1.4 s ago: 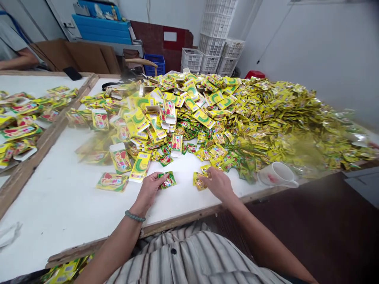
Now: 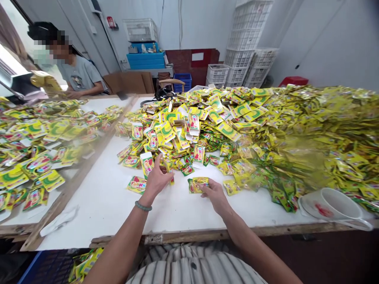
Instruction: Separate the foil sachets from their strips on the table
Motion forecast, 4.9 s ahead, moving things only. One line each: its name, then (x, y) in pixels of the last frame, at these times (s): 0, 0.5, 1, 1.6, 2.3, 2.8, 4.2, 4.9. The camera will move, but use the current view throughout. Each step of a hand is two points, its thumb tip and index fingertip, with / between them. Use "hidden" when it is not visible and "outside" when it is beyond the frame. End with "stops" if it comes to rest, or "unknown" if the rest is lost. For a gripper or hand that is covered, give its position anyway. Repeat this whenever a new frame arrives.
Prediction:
small yellow printed carton: (165, 168) (176, 187) (179, 191) (181, 191) (181, 190) (182, 189) hidden hidden
left hand: (175, 173)/(166, 158) (174, 183)/(167, 179) (183, 190)/(180, 181) (184, 187)/(181, 181) (181, 184)/(178, 181) (181, 184)/(179, 180) (115, 153)/(105, 152) (187, 186)/(185, 178)
right hand: (199, 184)/(196, 181) (198, 180)/(197, 178) (198, 181)/(196, 178) (197, 184)/(200, 187) (195, 183)/(200, 186) (196, 184)/(196, 186) (203, 172)/(199, 164) (191, 188)/(190, 183)

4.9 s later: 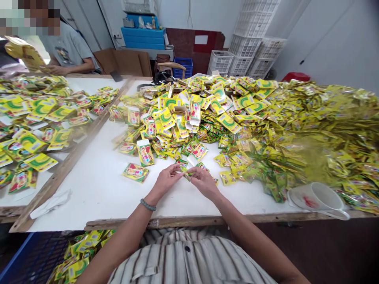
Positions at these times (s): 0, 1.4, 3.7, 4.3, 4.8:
green and yellow sachet pair: (186, 171) (193, 156) hidden hidden (170, 168)
left hand: (184, 175)/(182, 167) (176, 161)/(178, 157) unknown
right hand: (188, 176)/(187, 173) (192, 157)/(192, 158) unknown

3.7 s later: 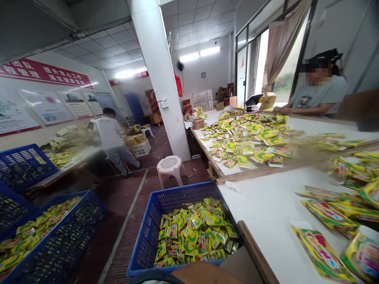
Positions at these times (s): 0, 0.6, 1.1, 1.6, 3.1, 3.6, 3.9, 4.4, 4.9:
small yellow carton with red picture: (320, 251) (320, 251) (315, 248) (319, 253) outside outside outside outside hidden

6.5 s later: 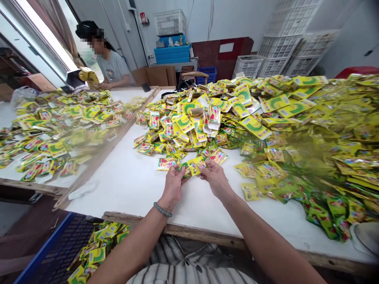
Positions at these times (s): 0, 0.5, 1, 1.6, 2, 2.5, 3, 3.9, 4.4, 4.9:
yellow carton with open white flap: (167, 164) (167, 164) (174, 182) (183, 176) (186, 182) (186, 182) (185, 183) (181, 183) (180, 183) hidden
yellow foil sachet: (196, 166) (193, 174) (206, 164) (201, 163) (198, 167) (198, 167) (196, 169) hidden hidden hidden
green foil sachet: (184, 170) (184, 172) (196, 163) (194, 167) hidden hidden hidden hidden hidden hidden
left hand: (187, 166)/(181, 166) (190, 170)/(184, 168) (181, 177)/(173, 175) (187, 177)/(184, 173) (190, 180)/(187, 175) (189, 178)/(186, 174) (188, 179)/(187, 175) (186, 177)/(186, 173) (188, 178)/(188, 175) (137, 138)/(130, 135)
right hand: (196, 165)/(201, 166) (191, 169)/(194, 174) (201, 162)/(203, 165) (199, 165)/(200, 166) (195, 167)/(197, 167) (196, 163)/(198, 166) (194, 166)/(197, 169) (191, 172)/(191, 178) (184, 177)/(184, 179) (198, 162)/(199, 157)

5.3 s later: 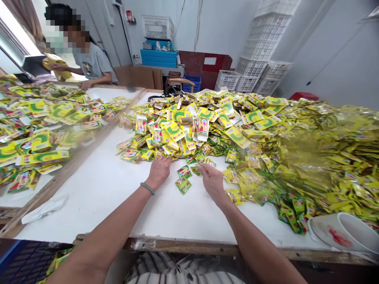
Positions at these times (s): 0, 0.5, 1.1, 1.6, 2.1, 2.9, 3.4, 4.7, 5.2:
green foil sachet: (197, 170) (205, 172) (214, 172) (212, 171) (209, 176) (229, 169) (226, 170) (210, 177) (205, 178)
yellow foil sachet: hidden (187, 175) (199, 176) (203, 172) (200, 175) hidden hidden hidden hidden
small yellow printed carton: hidden hidden hidden hidden hidden (210, 172) (204, 177) (195, 187) (192, 186)
left hand: (168, 162)/(173, 162) (189, 173)/(184, 171) (204, 175)/(199, 172) (204, 173)/(197, 168) (205, 173)/(202, 170) (205, 168)/(215, 169) (202, 181)/(204, 175) (201, 184)/(198, 179) (199, 184)/(196, 177)
right hand: (198, 165)/(195, 169) (202, 172)/(205, 166) (211, 173)/(214, 172) (212, 169)/(212, 173) (206, 176)/(210, 177) (227, 164)/(228, 161) (223, 166)/(225, 164) (209, 178)/(209, 169) (204, 179)/(210, 171)

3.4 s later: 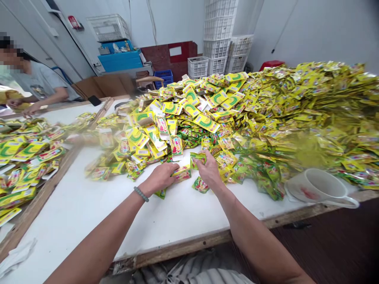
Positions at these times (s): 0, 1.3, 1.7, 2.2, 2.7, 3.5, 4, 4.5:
green foil sachet: (198, 161) (182, 174) (178, 176) (176, 179) hidden hidden hidden hidden
small yellow printed carton: (181, 174) (170, 188) (166, 188) (162, 191) (164, 190) (164, 202) hidden hidden
yellow foil sachet: hidden hidden hidden hidden hidden (211, 186) (212, 185) (171, 190)
left hand: (179, 179)/(180, 172) (173, 184)/(173, 178) (171, 184)/(171, 177) (167, 187)/(170, 180) (168, 184)/(170, 179) (171, 198)/(172, 190) unknown
right hand: (193, 158)/(196, 156) (180, 175)/(181, 165) (176, 177)/(182, 167) (178, 182)/(179, 169) (171, 183)/(173, 168) (176, 196)/(172, 170) (214, 185)/(208, 177) (174, 189)/(172, 181)

